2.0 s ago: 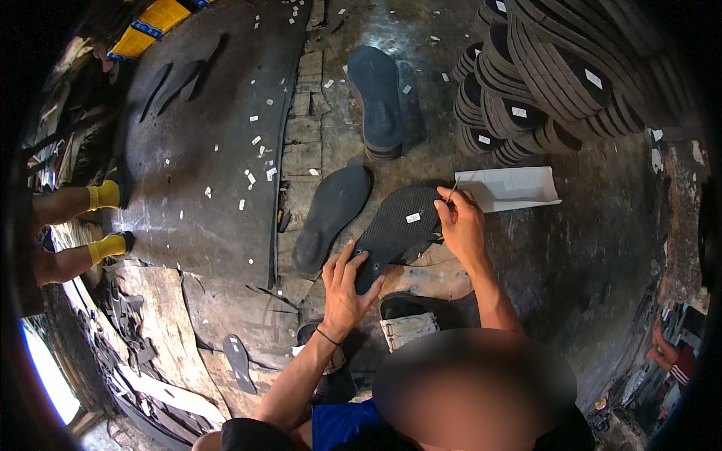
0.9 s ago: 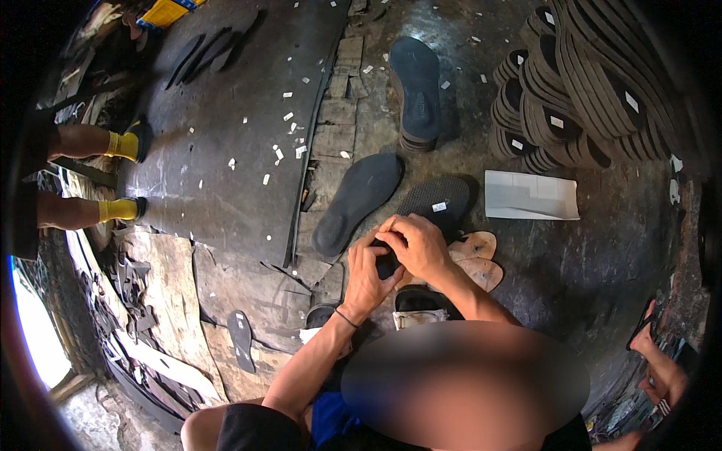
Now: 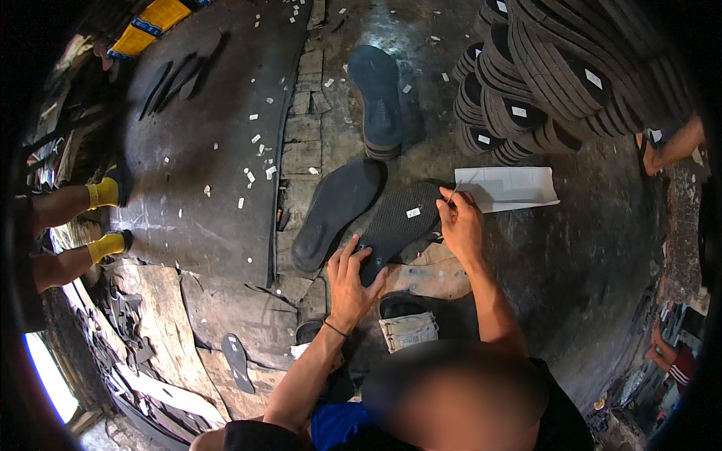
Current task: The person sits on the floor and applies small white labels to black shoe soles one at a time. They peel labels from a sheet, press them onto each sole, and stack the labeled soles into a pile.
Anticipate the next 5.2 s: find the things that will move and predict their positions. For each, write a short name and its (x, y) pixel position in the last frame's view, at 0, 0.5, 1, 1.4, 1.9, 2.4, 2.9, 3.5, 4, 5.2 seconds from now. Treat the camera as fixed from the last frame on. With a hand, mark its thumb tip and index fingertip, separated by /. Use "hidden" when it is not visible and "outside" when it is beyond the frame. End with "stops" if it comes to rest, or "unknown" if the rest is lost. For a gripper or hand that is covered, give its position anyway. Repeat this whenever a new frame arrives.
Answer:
black textured sole template: (398, 225) (399, 226) (400, 225) (357, 214) (398, 227) (404, 219) (402, 225) (396, 230) (397, 230) (410, 280)
tan sole templates: (431, 275) (431, 275) (431, 275) (431, 275) (431, 275) (431, 275) (431, 275) (431, 275) (431, 275) (439, 299)
thin metal marking tool: (453, 193) (442, 193) (457, 198) (468, 203) (451, 199) hidden hidden (453, 199) (438, 201) hidden
left hand: (384, 272)/(368, 250) (383, 273)/(369, 252) (383, 275)/(366, 256) (354, 261)/(333, 240) (383, 272)/(368, 251) (384, 273)/(365, 255) (383, 275)/(367, 255) (381, 273)/(367, 250) (381, 271)/(368, 251) (388, 309)/(375, 272)
right hand: (439, 202)/(442, 192) (422, 200)/(426, 199) (378, 255)/(382, 252) (443, 208)/(442, 200) (441, 204)/(442, 194) (367, 235)/(372, 232) (377, 255)/(382, 253) (440, 209)/(442, 198) (424, 205)/(428, 204) (443, 263)/(435, 239)

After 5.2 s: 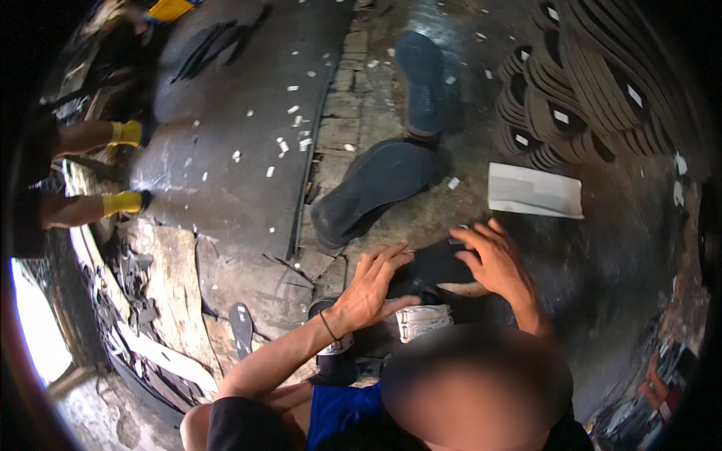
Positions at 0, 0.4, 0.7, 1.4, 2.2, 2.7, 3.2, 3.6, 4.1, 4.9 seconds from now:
white label sheet: (535, 192) (535, 192) (535, 192) (535, 192) (512, 218) (417, 196) (396, 193) (396, 197) (408, 208) (428, 200)
black textured sole template: (434, 266) (443, 260) (458, 263) hidden hidden hidden hidden hidden hidden hidden
black textured sole template: (241, 329) (241, 329) (241, 330) (328, 92) (334, 98) stops
tan sole templates: (463, 289) (460, 282) (465, 293) (311, 141) (306, 146) stops
left hand: (408, 292)/(402, 252) (234, 304)/(216, 284) (249, 326)/(234, 319) (336, 89)/(324, 78) (424, 231)/(400, 191) (430, 220)/(429, 202) (434, 225)/(428, 210) (430, 220)/(422, 207) (440, 228)/(437, 213) (465, 229)/(462, 218)
right hand: (467, 255)/(463, 229) (468, 285)/(473, 249) (463, 296)/(476, 264) (459, 236)/(460, 220) (524, 213)/(519, 196) (478, 196)/(485, 175) (455, 221)/(460, 218) (448, 222)/(461, 207) (447, 225)/(466, 201) (470, 225)/(500, 196)

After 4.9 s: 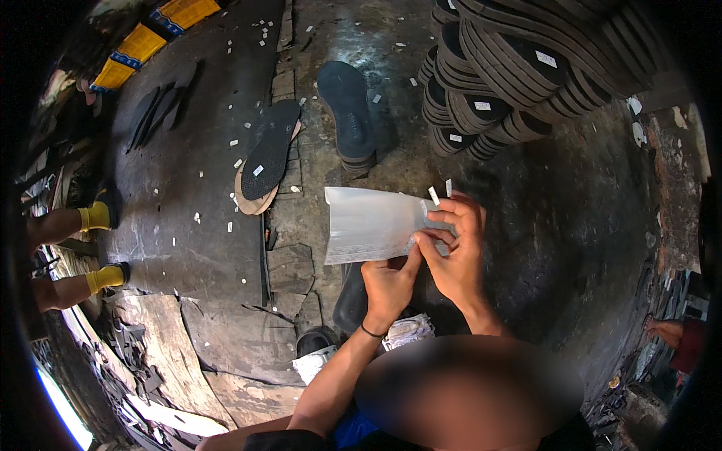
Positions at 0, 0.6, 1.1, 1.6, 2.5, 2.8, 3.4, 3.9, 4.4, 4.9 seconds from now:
white label sheet: (375, 225) (505, 235) (505, 235) (505, 235) (505, 235) (489, 250) (385, 247) (379, 272) (376, 258) (376, 244)
left hand: (417, 243)/(412, 233) (412, 275)/(402, 233) (390, 262)/(370, 214) (388, 264)/(374, 222) (364, 260)/(349, 224) (341, 247)/(315, 214) (393, 288)/(394, 263) (371, 294)/(391, 260) (379, 251)/(389, 256) (396, 263)/(388, 255)
right hand: (420, 238)/(440, 204) (410, 222)/(426, 200) (400, 221)/(414, 202) (407, 227)/(420, 217) (438, 233)/(442, 210) (484, 241)/(482, 221) (420, 223)/(420, 208) (407, 256)/(407, 244) (403, 253)/(406, 244) (402, 251)/(407, 222)

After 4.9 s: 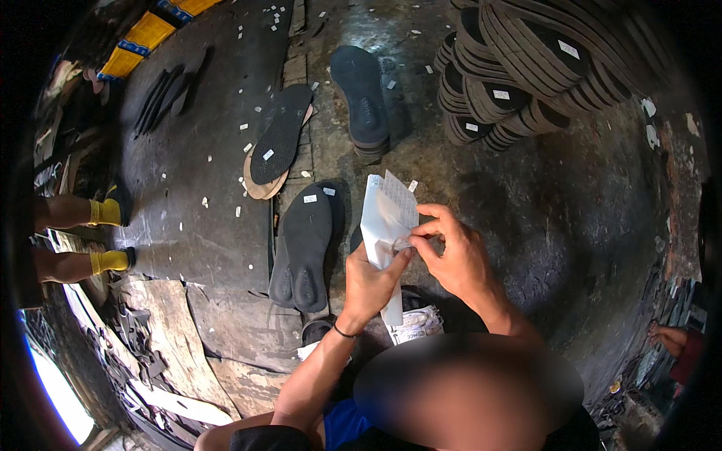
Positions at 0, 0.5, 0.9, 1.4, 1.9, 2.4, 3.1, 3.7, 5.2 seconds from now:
white label sheet: (388, 231) (397, 234) (449, 258) (449, 258) (449, 258) (449, 258) (449, 258) (449, 258) (459, 263)
stack of black shoe soles: (303, 246) (303, 246) (303, 246) (309, 253) (323, 198) (329, 212) hidden hidden hidden
stack of black shoe soles: (360, 101) (360, 101) (360, 101) (360, 101) (360, 101) (360, 101) (360, 101) (362, 101) (398, 174)
left hand: (407, 252)/(399, 243) (418, 247)/(413, 239) (412, 267)/(399, 239) (347, 239)/(317, 204) (287, 219)/(287, 218) (289, 218)/(250, 180) unknown
right hand: (414, 240)/(420, 210) (427, 235)/(437, 208) (404, 215)/(418, 200) (383, 229)/(397, 208) (342, 246)/(359, 196) (355, 245)/(361, 201) unknown

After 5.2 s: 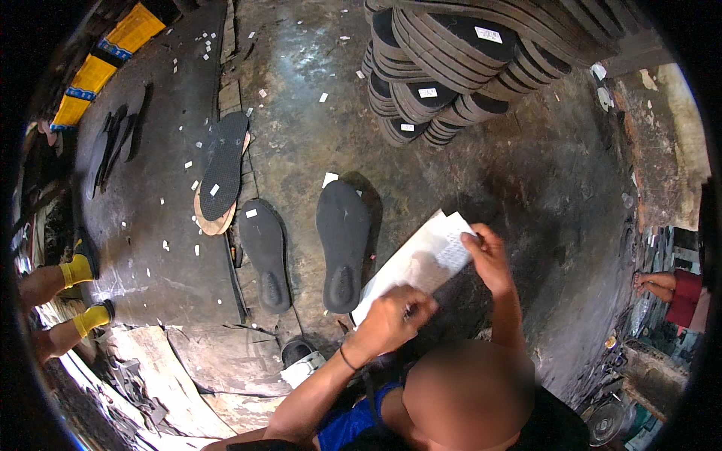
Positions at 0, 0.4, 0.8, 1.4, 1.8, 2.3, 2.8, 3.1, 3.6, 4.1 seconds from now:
white label sheet: (420, 262) (330, 225) (310, 239) (309, 240) (322, 232) (324, 227) (449, 242) stops
left hand: (431, 314)/(428, 299) (401, 231)/(394, 226) (376, 247)/(364, 234) (376, 258)/(363, 237) (368, 252)/(366, 241) (387, 253)/(377, 245) (368, 240)/(335, 200) (333, 236)/(289, 202) (330, 235)/(294, 201) (368, 235)/(337, 196)
right hand: (463, 234)/(463, 232) (436, 223)/(446, 206) (388, 243)/(393, 236) (377, 248)/(387, 220) (377, 253)/(389, 216) (394, 246)/(416, 205) (343, 188)/(348, 157) (353, 183)/(359, 159) (353, 186)/(363, 170) (349, 185)/(357, 174)

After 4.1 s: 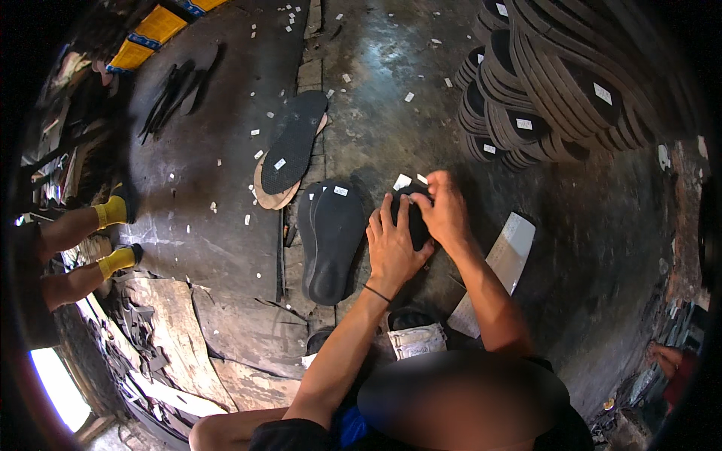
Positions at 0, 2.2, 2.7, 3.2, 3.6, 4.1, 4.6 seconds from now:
white label sheet: (496, 271) (496, 271) (496, 271) (496, 271) (496, 271) (496, 271) (480, 243)
stack of black shoe soles: (332, 240) (348, 245) hidden outside hidden outside outside
left hand: (426, 245)/(404, 199) (330, 278)/(332, 203) unknown
right hand: (418, 190)/(429, 182) (368, 280)/(375, 225) unknown

